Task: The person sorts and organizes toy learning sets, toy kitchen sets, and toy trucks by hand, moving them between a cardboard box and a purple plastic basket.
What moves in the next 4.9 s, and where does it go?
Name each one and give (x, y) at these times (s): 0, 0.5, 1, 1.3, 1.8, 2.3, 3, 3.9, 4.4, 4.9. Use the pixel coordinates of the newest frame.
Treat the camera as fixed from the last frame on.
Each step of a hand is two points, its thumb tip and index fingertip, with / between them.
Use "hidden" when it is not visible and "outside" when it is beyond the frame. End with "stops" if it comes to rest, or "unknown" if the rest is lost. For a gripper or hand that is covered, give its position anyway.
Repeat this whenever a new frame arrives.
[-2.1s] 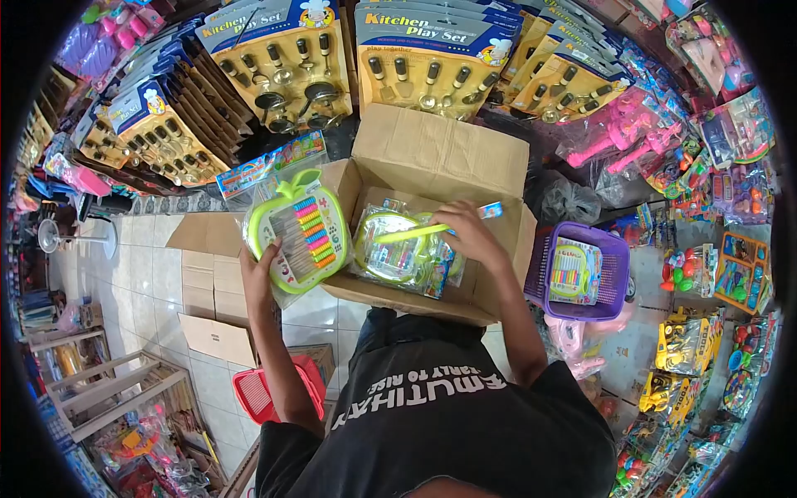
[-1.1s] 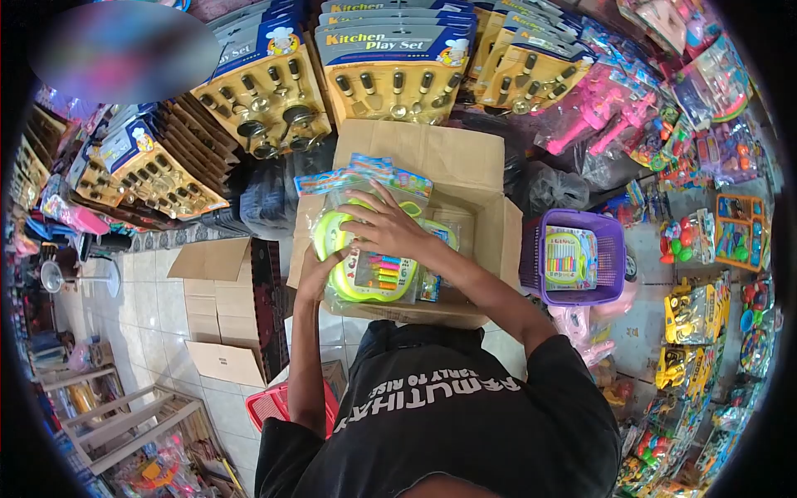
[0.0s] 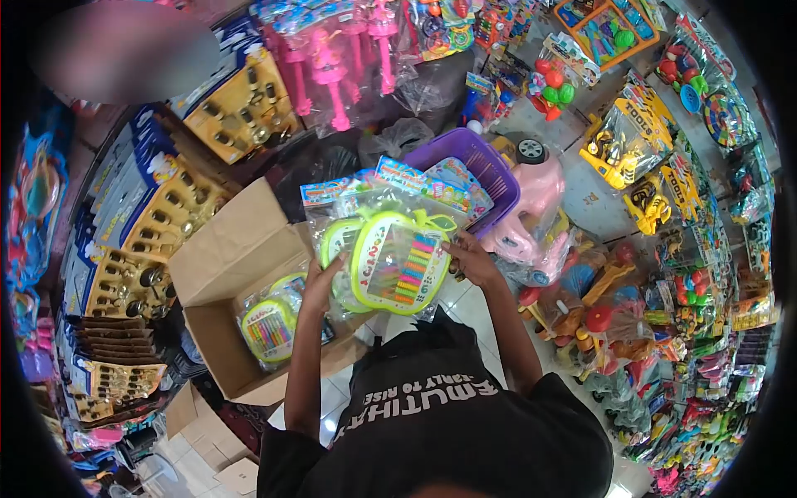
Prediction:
bagged green apple-shaped abacus toy: (401, 260) (441, 199) (430, 210) (430, 209) hidden hidden hidden hidden hidden hidden
bagged green apple-shaped abacus toy: (339, 251) (330, 211) (371, 208) (386, 205) (420, 210) (453, 194) (429, 204) hidden hidden hidden
bagged green apple-shaped abacus toy: hidden hidden hidden hidden hidden (366, 207) (370, 212) (427, 198) (440, 202) (437, 207)
left hand: (343, 255)/(344, 245) (308, 223)/(302, 222) (352, 212)/(345, 211) (366, 207)/(361, 203) (401, 198)/(399, 197) (342, 202)/(344, 200) (345, 204)/(346, 203) (407, 180)/(406, 182) (424, 193)/(409, 171) (433, 224)/(417, 190)
right hand: (444, 246)/(439, 231) (471, 199)/(474, 197) (457, 210)/(457, 211) (442, 223)/(440, 197) (443, 195)/(440, 183) (483, 190)/(476, 182) (446, 216)/(443, 212) (446, 167)/(447, 138) (458, 186)/(454, 182) (467, 191)/(475, 179)

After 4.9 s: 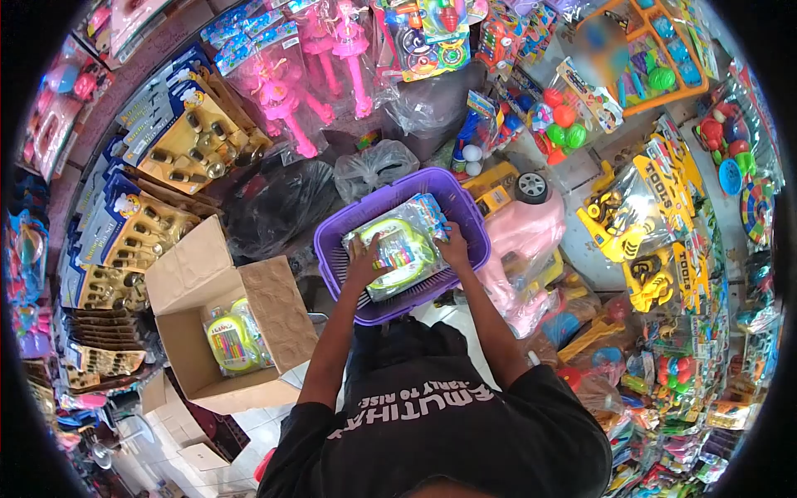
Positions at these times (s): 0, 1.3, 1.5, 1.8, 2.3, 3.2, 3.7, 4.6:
bagged green apple-shaped abacus toy: (232, 341) (232, 341) (232, 341) (232, 341) (235, 342) (192, 338) (180, 338) (183, 339)
bagged green apple-shaped abacus toy: hidden hidden hidden hidden hidden hidden (246, 324) (193, 315)
left hand: (390, 270)/(378, 232) (320, 417)/(321, 412) (296, 420)/(296, 414) (224, 417)/(230, 410) (211, 349)/(212, 342) (158, 347)/(160, 339) (149, 349)/(151, 344) (147, 350)/(149, 343)
right hand: (433, 239)/(447, 225) (351, 383)/(354, 374) (309, 420)/(311, 413) (225, 373)/(226, 362) (251, 313)/(247, 305) (240, 310)/(248, 298) (246, 334)/(239, 313) (204, 312)/(203, 299)

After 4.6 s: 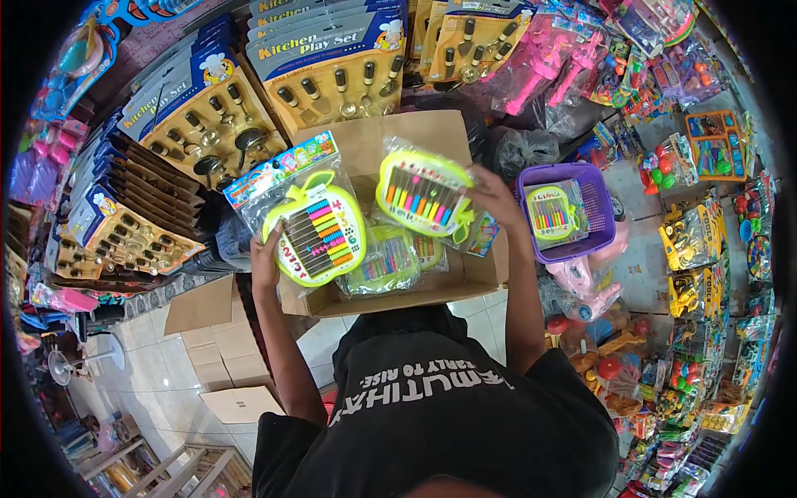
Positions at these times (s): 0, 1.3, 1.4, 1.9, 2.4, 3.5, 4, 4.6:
bagged green apple-shaped abacus toy: (426, 193) (369, 243) (367, 243) (339, 238) (288, 251) (311, 242) hidden hidden
bagged green apple-shaped abacus toy: (380, 259) hidden hidden hidden (378, 258) (359, 226) (340, 242) (302, 262)
bagged green apple-shaped abacus toy: (428, 251) (428, 251) (428, 251) (428, 251) (428, 251) (428, 251) (428, 251) (406, 242)
left hand: (278, 227)/(281, 218) (316, 213)/(336, 210) (316, 215)/(332, 211) (304, 241)/(302, 225) (255, 267)/(261, 254) (292, 246)/(301, 235) (310, 249)/(306, 236) (270, 278)/(273, 267)
right hand: (461, 191)/(461, 178) (349, 205)/(332, 192) (348, 210)/(330, 197) (417, 182)/(419, 174) (392, 251)/(399, 221) (381, 263)/(376, 247) (357, 297)/(352, 268) (406, 227)/(408, 201)

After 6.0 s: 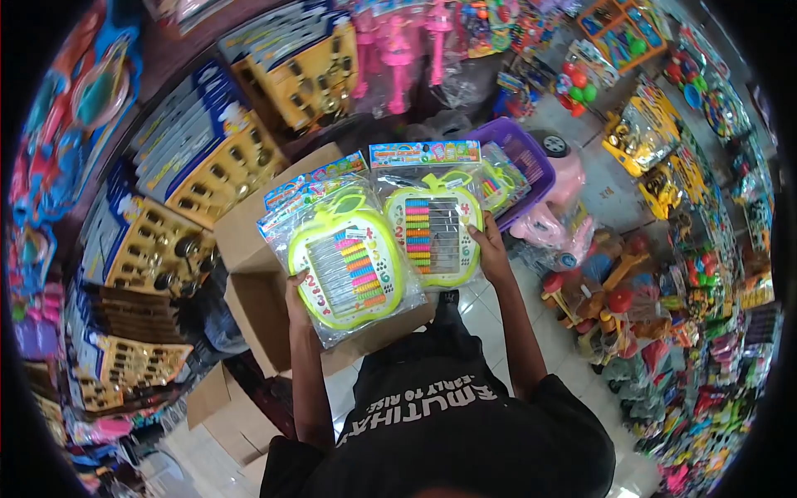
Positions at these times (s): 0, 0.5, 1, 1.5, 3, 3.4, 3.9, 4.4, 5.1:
bagged green apple-shaped abacus toy: hidden hidden hidden hidden hidden hidden hidden (431, 182) (456, 187)
bagged green apple-shaped abacus toy: hidden hidden hidden hidden (442, 179) (457, 175) (490, 176) (500, 167) (491, 177)
bagged green apple-shaped abacus toy: (347, 265) (421, 213) (432, 206) (473, 190) (486, 179) (484, 178) hidden hidden hidden
bagged green apple-shaped abacus toy: (433, 234) (498, 184) (481, 184) (507, 159) hidden hidden hidden hidden hidden
left hand: (298, 275)/(314, 262) (383, 223)/(391, 213) (401, 220)/(405, 210) (451, 194)/(443, 189) (414, 188)/(407, 185) (430, 183)/(425, 180) (464, 177)/(455, 173) (409, 177)/(402, 174) (433, 180)/(429, 179)
right hand: (471, 229)/(469, 210) (518, 198)/(517, 191) (500, 193)/(496, 196) (499, 172)/(492, 166) (511, 192)/(502, 198) (488, 208)/(484, 181) (508, 160)/(497, 159) (520, 172)/(519, 167) (498, 177)/(501, 150)

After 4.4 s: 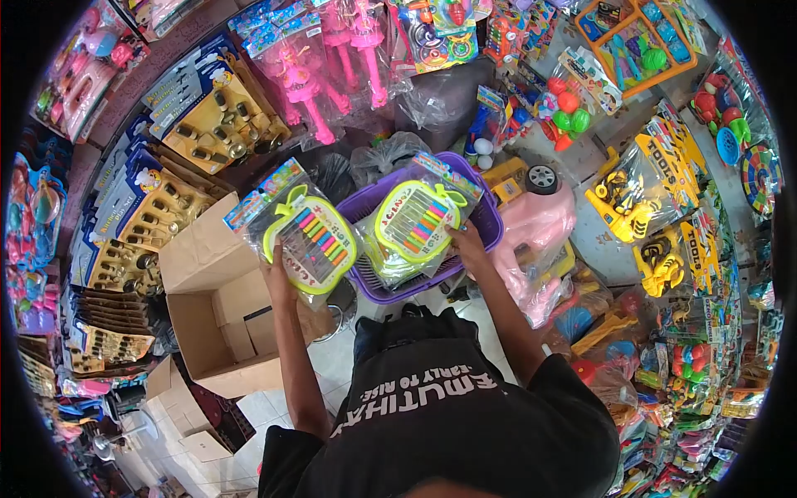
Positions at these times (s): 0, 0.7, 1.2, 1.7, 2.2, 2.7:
bagged green apple-shaped abacus toy: (310, 244) (337, 252) (364, 249) (402, 220) (398, 237) (393, 234)
left hand: (279, 242)/(280, 234) (305, 246)/(309, 240) (331, 236)/(336, 231) (376, 241)/(360, 215) (386, 266)/(372, 244) (375, 258)/(367, 235)
right hand: (444, 228)/(449, 220) (422, 228)/(427, 198) (413, 212)/(410, 208) (440, 221)/(440, 216) (432, 256)/(435, 248) (423, 243)/(424, 221)

